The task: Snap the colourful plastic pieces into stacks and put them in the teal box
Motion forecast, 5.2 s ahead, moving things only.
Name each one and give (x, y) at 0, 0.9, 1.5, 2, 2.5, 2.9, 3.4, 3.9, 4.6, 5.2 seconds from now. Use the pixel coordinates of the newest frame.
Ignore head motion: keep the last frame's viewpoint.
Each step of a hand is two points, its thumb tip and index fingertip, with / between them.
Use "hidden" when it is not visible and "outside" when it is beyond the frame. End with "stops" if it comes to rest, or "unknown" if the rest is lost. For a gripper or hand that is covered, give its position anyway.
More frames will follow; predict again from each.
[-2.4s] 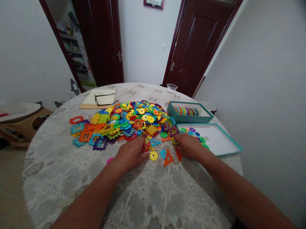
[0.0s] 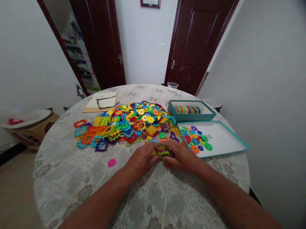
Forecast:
stack of green and purple square pieces: (162, 151) (163, 154) (164, 151) (181, 108) (178, 109) (178, 109) hidden hidden hidden hidden
orange triangle piece: (169, 166) (169, 166) (169, 166) (169, 166) (169, 166) (169, 166) (169, 166) (169, 166) (169, 166) (158, 168)
orange triangle piece: (182, 154) (182, 154) (182, 154) (182, 154) (182, 154) (182, 154) hidden hidden (166, 147) (169, 151)
left hand: (157, 157)/(161, 148) (158, 160)/(162, 150) (158, 159)/(163, 148) (153, 148)/(156, 143) (147, 142)/(149, 140) (147, 142)/(148, 141) (164, 165)/(166, 158) (158, 162)/(160, 152) (156, 161)/(156, 157) (157, 163)/(156, 161)
right hand: (165, 158)/(159, 145) (168, 157)/(163, 148) (168, 156)/(166, 154) (183, 108)/(186, 107) (177, 114)/(182, 113) (179, 111)/(184, 112) (178, 149)/(175, 142) (168, 160)/(165, 154) (166, 151)/(165, 147) (175, 143)/(173, 147)

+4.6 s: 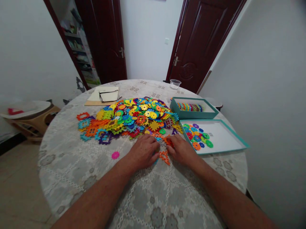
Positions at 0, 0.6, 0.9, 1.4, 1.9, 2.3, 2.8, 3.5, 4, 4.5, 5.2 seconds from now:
orange triangle piece: (165, 158) (163, 161) (163, 160) (167, 160) (166, 155) (168, 151) (172, 144) (171, 151) (168, 150) stops
orange triangle piece: (168, 142) (172, 145) (170, 148) (172, 149) (169, 149) (170, 149) (172, 142) (172, 150) (168, 149) stops
grey triangle piece: (177, 140) (177, 140) (177, 140) (177, 140) (177, 140) (177, 140) (177, 140) (165, 144) (167, 145) (166, 145) hidden
left hand: (159, 155)/(159, 151) (159, 157)/(159, 155) (159, 155)/(161, 154) (165, 162)/(162, 159) (163, 157)/(161, 156) (165, 152)/(162, 152) (158, 148)/(159, 142) (162, 150)/(160, 150) (161, 147)/(161, 147) (160, 150)/(165, 147) (164, 148)/(164, 147)
right hand: (168, 146)/(166, 142) (178, 138)/(175, 142) (175, 148)/(173, 147) (172, 152)/(176, 153) (170, 153)/(170, 152) (171, 156)/(167, 154) (174, 148)/(169, 143) (177, 153)/(175, 153) (172, 154)/(169, 149) (171, 153)/(167, 148) (168, 153)/(165, 142)

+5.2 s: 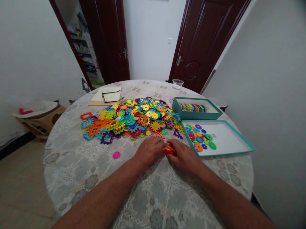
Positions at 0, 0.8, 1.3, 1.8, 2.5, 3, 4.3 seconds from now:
orange triangle piece: (169, 151) (167, 149) (166, 154) (165, 155) (166, 153) (165, 153) (169, 135)
orange triangle piece: (169, 149) (167, 147) (166, 153) (166, 153) (166, 151) (165, 151) (169, 134)
red triangle piece: hidden (149, 147) (150, 143) (164, 150) (166, 148) (165, 148) (170, 132)
left hand: (165, 149)/(165, 148) (145, 154)/(145, 143) (150, 144)/(148, 145) (157, 146)/(158, 145) (151, 149)/(147, 143) (157, 150)/(160, 150) (152, 147)/(157, 146)
right hand: (169, 154)/(166, 142) (169, 152)/(168, 146) (170, 156)/(168, 153) (169, 158)/(168, 155) (169, 156)/(166, 149) (169, 157)/(164, 149) (170, 141)/(171, 139)

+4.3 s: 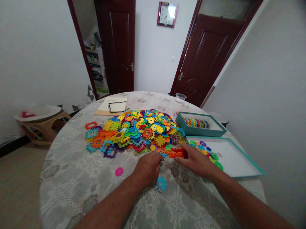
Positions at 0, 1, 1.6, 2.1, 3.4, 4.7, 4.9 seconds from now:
light blue triangle piece: (162, 157) (162, 157) (162, 157) (162, 157) (159, 161) (163, 166) (164, 166)
orange triangle piece: (164, 152) (164, 152) (164, 152) (164, 152) (162, 154) (170, 163) (171, 163)
left hand: (158, 165)/(162, 163) (158, 162)/(163, 161) (155, 157)/(161, 155) (155, 155)/(160, 156) (154, 154)/(160, 152) (162, 172)/(164, 162) (162, 173)/(163, 164)
right hand: (177, 159)/(178, 157) (174, 148)/(171, 148) (162, 182)/(161, 183) (189, 119)/(191, 124) (163, 162)/(162, 157) (176, 168)/(175, 163) (176, 168)/(176, 161)

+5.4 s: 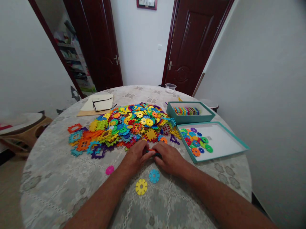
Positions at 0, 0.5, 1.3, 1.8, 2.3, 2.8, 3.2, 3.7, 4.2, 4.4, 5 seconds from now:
yellow snowflake disc: (141, 187) (141, 187) (141, 187) (141, 187) (141, 190) (166, 139) (167, 140) (174, 137) (204, 145) stops
light blue snowflake disc: (154, 176) (154, 176) (156, 177) (153, 191) (147, 187) (166, 141) (168, 142) (173, 139) hidden hidden hidden
light blue triangle piece: (163, 135) (169, 118) hidden hidden hidden hidden hidden hidden hidden hidden hidden
orange triangle piece: (168, 134) (173, 116) hidden hidden hidden hidden hidden hidden hidden hidden hidden
left hand: (154, 152)/(148, 152) (150, 149)/(147, 153) stops
right hand: (155, 157)/(153, 153) (173, 119)/(171, 115) (159, 178)/(156, 173) (151, 194)/(146, 186) (145, 195)/(143, 188) (163, 143)/(163, 135) (164, 144)/(166, 143) (170, 140)/(173, 141) (176, 138)/(174, 134) (161, 144)/(160, 137) (160, 142)/(160, 137)

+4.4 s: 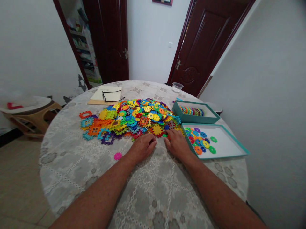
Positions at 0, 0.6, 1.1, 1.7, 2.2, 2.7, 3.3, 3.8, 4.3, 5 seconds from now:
green snowflake disc: (164, 135) (165, 135) (169, 132) (170, 142) (172, 142) (194, 127) (190, 129) (188, 131) stops
orange snowflake disc: (168, 138) (168, 138) (168, 138) (168, 138) (171, 140) (197, 128) hidden hidden hidden hidden
left hand: (156, 142)/(155, 145) (155, 142)/(155, 144) (156, 142)/(155, 144) (155, 142)/(155, 144) (156, 142)/(155, 145) (155, 142)/(155, 145) (155, 143)/(155, 145) (153, 140)/(155, 137) (158, 135)/(156, 128) (160, 138)/(159, 128)
right hand: (165, 139)/(165, 132) (164, 137)/(164, 132) (172, 135)/(170, 134) (172, 140)/(172, 141) (171, 143)/(174, 141) (195, 129)/(194, 127) (188, 130)/(185, 130) (163, 146)/(162, 147) (163, 148)/(161, 147) (163, 150)/(160, 148)

